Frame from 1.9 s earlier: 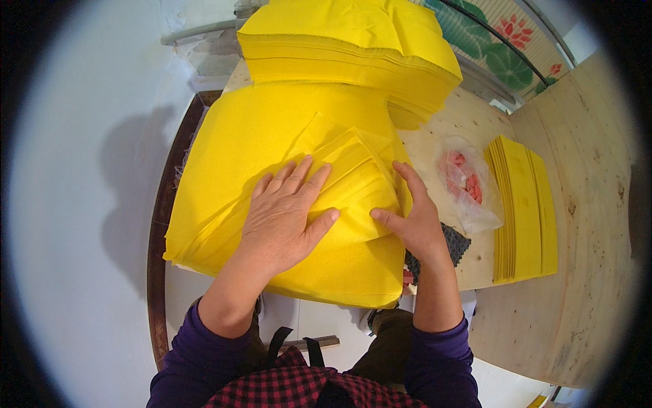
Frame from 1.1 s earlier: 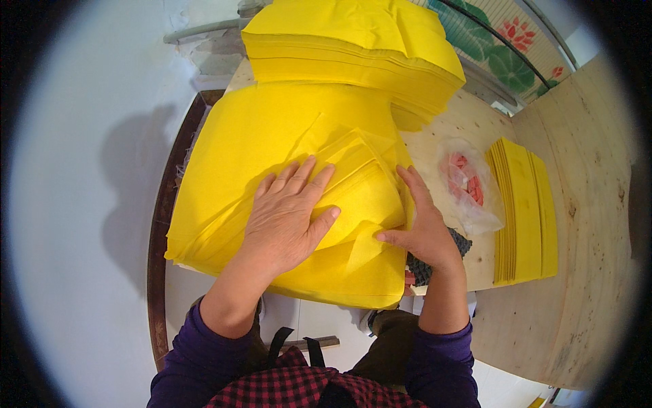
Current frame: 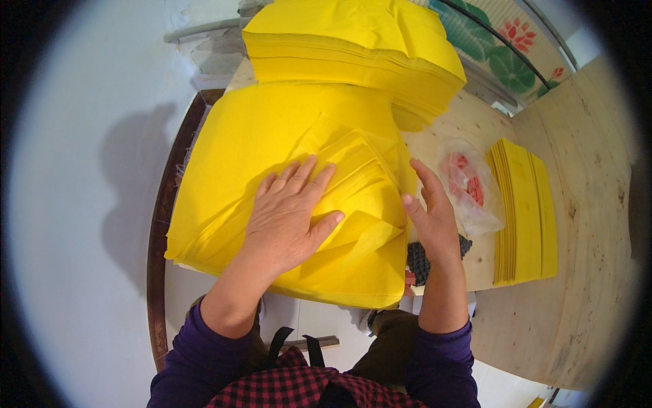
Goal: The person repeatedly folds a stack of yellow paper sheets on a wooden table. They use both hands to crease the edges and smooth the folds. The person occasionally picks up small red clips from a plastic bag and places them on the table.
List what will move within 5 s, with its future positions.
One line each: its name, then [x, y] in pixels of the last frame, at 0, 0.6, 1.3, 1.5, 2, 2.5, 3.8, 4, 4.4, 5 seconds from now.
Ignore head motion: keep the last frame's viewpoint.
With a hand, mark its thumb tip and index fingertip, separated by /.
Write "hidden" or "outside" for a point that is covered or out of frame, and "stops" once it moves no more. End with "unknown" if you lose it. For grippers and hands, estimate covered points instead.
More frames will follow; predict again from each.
right hand: [393, 203]/[416, 162] [372, 229]/[401, 167] [379, 215]/[404, 169] [375, 224]/[401, 171] [386, 221]/[414, 164] [376, 221]/[406, 170] [390, 209]/[410, 173] [382, 216]/[405, 173] [390, 220]/[409, 177] [382, 224]/[403, 176]

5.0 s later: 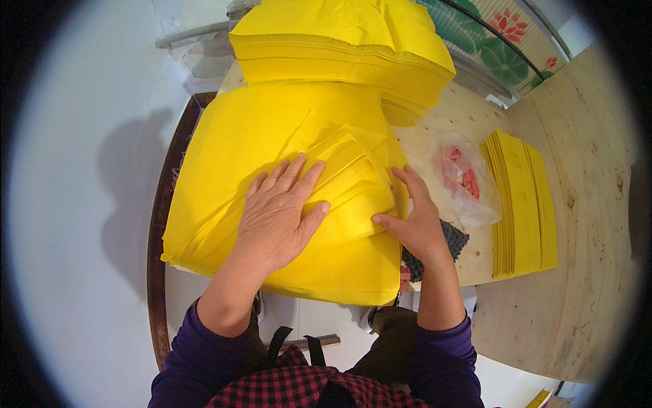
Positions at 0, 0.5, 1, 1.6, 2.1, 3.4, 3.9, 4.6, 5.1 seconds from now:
dark gray textured cloth: [441, 247] [441, 247] [441, 247] [429, 251] [448, 244] stops
right hand: [376, 220]/[396, 171] [381, 221]/[389, 178] [412, 196]/[417, 190] [428, 240]/[431, 233] [447, 216]/[450, 214] [388, 240]/[383, 226] [381, 228]/[385, 199] [386, 223]/[381, 212] [382, 242]/[384, 221]

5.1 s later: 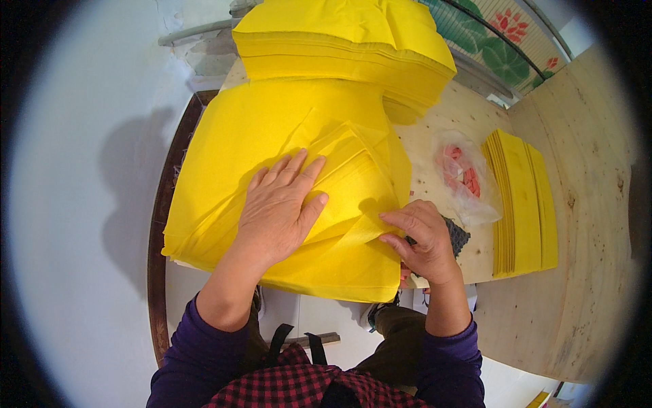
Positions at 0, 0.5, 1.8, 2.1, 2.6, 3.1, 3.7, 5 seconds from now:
right hand: [383, 239]/[385, 218] [387, 220]/[390, 195] [383, 228]/[382, 212] [383, 244]/[385, 228] [381, 221]/[382, 194] [388, 220]/[386, 202] [387, 219]/[394, 192] [387, 224]/[381, 210]

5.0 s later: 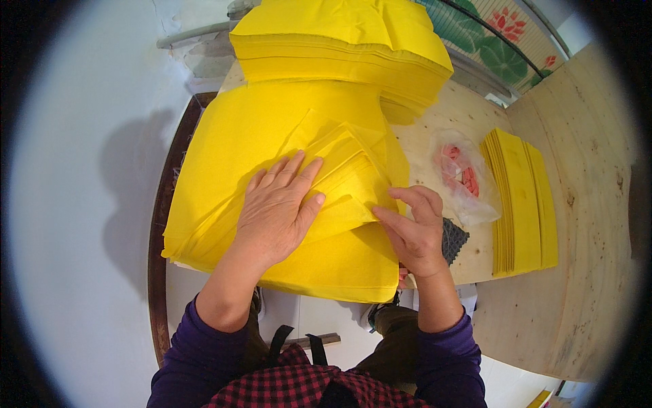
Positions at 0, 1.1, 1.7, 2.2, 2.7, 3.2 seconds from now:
right hand: [386, 224]/[379, 210] [380, 213]/[377, 189] [382, 205]/[392, 184] [372, 203]/[396, 177] [377, 209]/[400, 182] [388, 214]/[404, 198]

